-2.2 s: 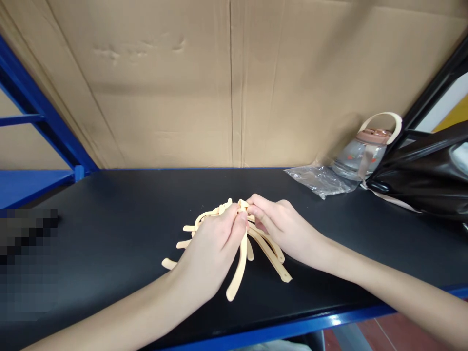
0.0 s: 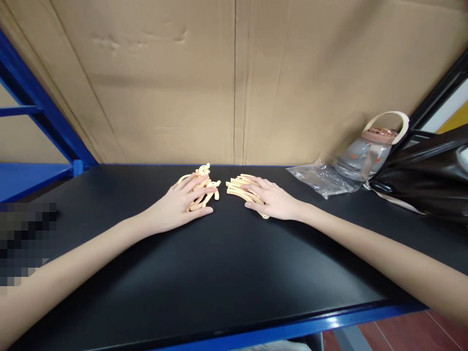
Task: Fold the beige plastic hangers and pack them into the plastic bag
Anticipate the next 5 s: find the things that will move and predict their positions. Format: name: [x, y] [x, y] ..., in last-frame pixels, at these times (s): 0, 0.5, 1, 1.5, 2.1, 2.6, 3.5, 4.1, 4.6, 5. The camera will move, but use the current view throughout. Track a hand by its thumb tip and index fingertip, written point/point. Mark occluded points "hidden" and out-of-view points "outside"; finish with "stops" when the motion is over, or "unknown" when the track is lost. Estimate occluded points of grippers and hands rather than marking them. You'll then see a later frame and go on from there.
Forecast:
bunch of beige hanger hooks and connectors: [201, 187] [175, 209] [206, 232] [210, 214] [153, 195] [152, 184] [182, 170] [188, 168] [193, 168] [197, 169]
bunch of beige hanger arms: [246, 191] [264, 206] [256, 221] [261, 213] [290, 194] [286, 185] [278, 175] [273, 173] [272, 172] [264, 173]
left hand: [212, 210]/[217, 191] [181, 246]/[198, 215] [208, 283]/[228, 230] [215, 247]/[229, 216] [150, 226]/[166, 197] [152, 207]/[166, 185] [187, 184]/[194, 169] [192, 172]/[200, 167] [199, 172]/[205, 166] [202, 171]/[205, 160]
right hand: [246, 205]/[239, 187] [267, 222]/[256, 201] [255, 243]/[249, 207] [264, 230]/[254, 203] [295, 204]/[284, 184] [289, 194]/[280, 177] [279, 178]/[274, 169] [277, 173]/[274, 169] [275, 170]/[270, 167] [269, 171]/[265, 166]

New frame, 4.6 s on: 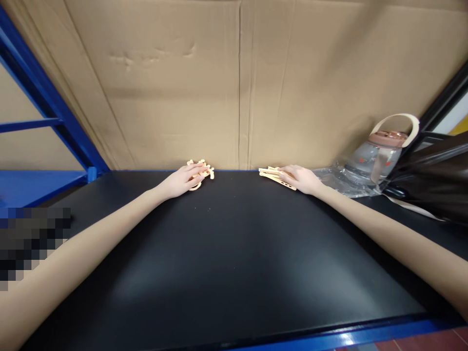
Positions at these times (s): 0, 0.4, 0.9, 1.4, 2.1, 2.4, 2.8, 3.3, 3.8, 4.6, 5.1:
beige hanger hook: hidden hidden hidden hidden [243, 207] [242, 215] [263, 222] [255, 224] [257, 221] [257, 221] [253, 238]
beige curvy hanger connector: hidden hidden hidden hidden [214, 186] [212, 184] [219, 225] [216, 221] [226, 228] [228, 230] [220, 262]
beige hanger arm: hidden hidden hidden hidden hidden hidden hidden hidden hidden [262, 191] [255, 220]
beige hanger arm: hidden hidden hidden hidden hidden hidden hidden hidden hidden [265, 186] [257, 215]
left hand: [204, 177]/[210, 172] [208, 176]/[210, 166] [197, 168]/[202, 155] [190, 166]/[188, 162] [240, 231]/[254, 217] [222, 207]/[235, 201] [226, 205]/[225, 192] [222, 200]/[220, 192] [235, 214]/[235, 213] [238, 226]/[246, 212] [248, 248]/[248, 242]
right hand: [279, 175]/[275, 172] [274, 175]/[270, 171] [283, 173]/[276, 174] [273, 188]/[268, 186] [265, 200]/[257, 197] [258, 221]/[251, 217] [265, 208]/[261, 217] [258, 225]/[246, 226] [266, 191]/[268, 183] [266, 194]/[266, 188] [255, 222]/[247, 218]

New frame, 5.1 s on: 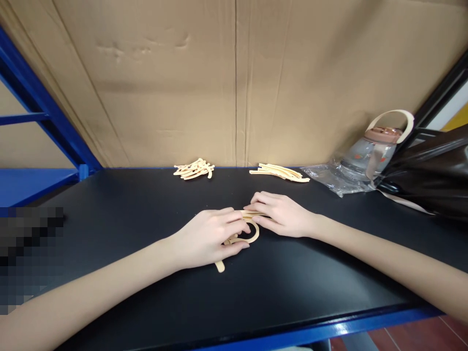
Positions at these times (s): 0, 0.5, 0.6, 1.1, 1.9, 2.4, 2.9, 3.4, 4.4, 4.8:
beige hanger hook: [251, 234] [252, 240] [251, 232] [242, 200] [255, 201] [252, 208] [245, 203] [240, 194] [256, 187] [261, 184]
beige curvy hanger connector: [218, 258] [200, 254] stops
beige hanger arm: [252, 216] [258, 223] [258, 222] [244, 224] [242, 226] [242, 226] [242, 226] [242, 226] [242, 226] [254, 222]
left hand: [246, 244]/[246, 237] [241, 227]/[242, 233] [239, 222]/[240, 228] [231, 201]/[236, 192] [231, 231]/[261, 216] [235, 211]/[245, 190] [231, 198]/[232, 206] [228, 193]/[228, 202] [240, 212]/[240, 202] [235, 217]/[233, 221]
right hand: [253, 218]/[245, 215] [257, 213]/[244, 212] [256, 214]/[244, 212] [260, 222]/[244, 220] [256, 221]/[245, 219] [255, 225]/[241, 219] [258, 223]/[245, 223] [258, 216]/[247, 208] [266, 201]/[263, 195] [272, 197]/[269, 185]

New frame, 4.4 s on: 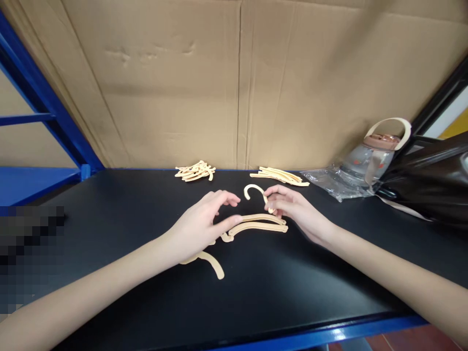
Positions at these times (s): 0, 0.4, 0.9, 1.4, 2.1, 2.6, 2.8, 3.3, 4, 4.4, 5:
beige hanger hook: [257, 190] [263, 187] [259, 194] [257, 198] [253, 201] [253, 202] [253, 202] [261, 188] [250, 202] [249, 212] [252, 224]
beige hanger arm: [257, 226] [255, 224] [254, 224] [252, 222] [263, 229] [198, 264] [212, 248] [199, 243] [208, 230] [216, 234] [216, 233]
left hand: [242, 214]/[241, 204] [236, 219]/[234, 223] [232, 222]/[225, 221] [228, 210]/[221, 213] [236, 218]/[247, 214] [212, 186]/[210, 205] [220, 183]/[214, 207] [241, 214]/[247, 218] [238, 224]/[230, 223] [240, 233]/[230, 236] [240, 233]/[233, 234]
right hand: [267, 204]/[265, 198] [273, 200]/[270, 188] [269, 201]/[265, 193] [266, 202]/[262, 198] [263, 205]/[260, 206] [264, 204]/[260, 206] [264, 204]/[260, 207] [266, 205]/[267, 198] [259, 218]/[250, 214] [256, 225]/[245, 219] [254, 242]/[245, 232]

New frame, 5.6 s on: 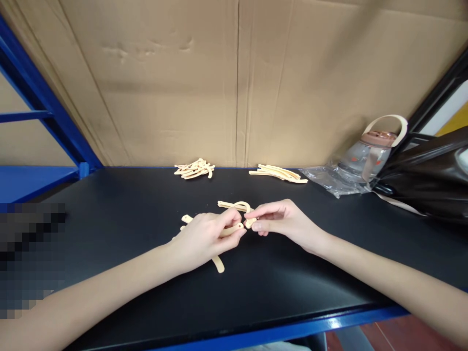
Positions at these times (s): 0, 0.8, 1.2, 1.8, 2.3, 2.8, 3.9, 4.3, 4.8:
beige hanger hook: [247, 210] [246, 205] [244, 213] [245, 214] [248, 212] [248, 216] [238, 209] [224, 209] [234, 204]
beige hanger arm: [216, 230] [219, 230] [219, 231] [221, 229] [220, 231] [218, 230] [209, 223] [209, 225] [194, 222]
left hand: [240, 229]/[232, 233] [245, 224]/[234, 230] [245, 228]/[235, 235] [249, 230]/[239, 237] [253, 234]/[241, 239] [240, 234]/[238, 238] [236, 225]/[238, 228] [238, 226]/[237, 231] [228, 214]/[226, 222]
right hand: [252, 228]/[245, 218] [250, 225]/[245, 218] [250, 230]/[246, 223] [253, 234]/[248, 229] [249, 240]/[249, 243] [249, 238]/[251, 235] [252, 234]/[243, 226] [252, 233]/[240, 225] [252, 228]/[244, 228]

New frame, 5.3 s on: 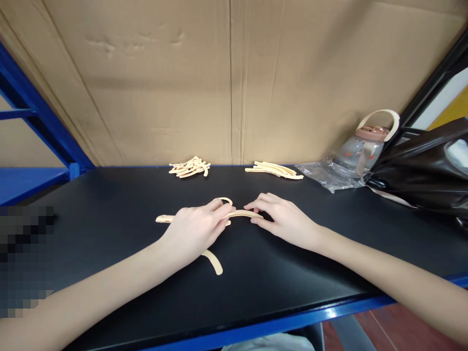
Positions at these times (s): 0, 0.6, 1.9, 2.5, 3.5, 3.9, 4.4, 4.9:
beige hanger hook: [226, 201] [222, 201] hidden hidden [221, 205] [216, 199] [216, 198] [219, 196]
beige hanger arm: [190, 221] [192, 226] [165, 231] [151, 228] [159, 225] [152, 230] [162, 233] [178, 219]
beige hanger arm: [242, 213] [244, 209] [247, 216] [294, 226] [288, 246] [270, 232] [268, 231] [263, 231]
left hand: [224, 217]/[229, 214] [225, 214]/[224, 216] [241, 230]/[235, 228] [219, 222]/[228, 221] [227, 235]/[236, 235] [224, 228]/[227, 230] [233, 230]/[237, 232] [235, 225]/[237, 229]
right hand: [253, 218]/[245, 212] [257, 198]/[264, 207] [259, 196]/[258, 201] [270, 184]/[275, 194] [252, 235]/[254, 221] [256, 236]/[268, 231] [248, 235]/[255, 234] [245, 237]/[254, 234]

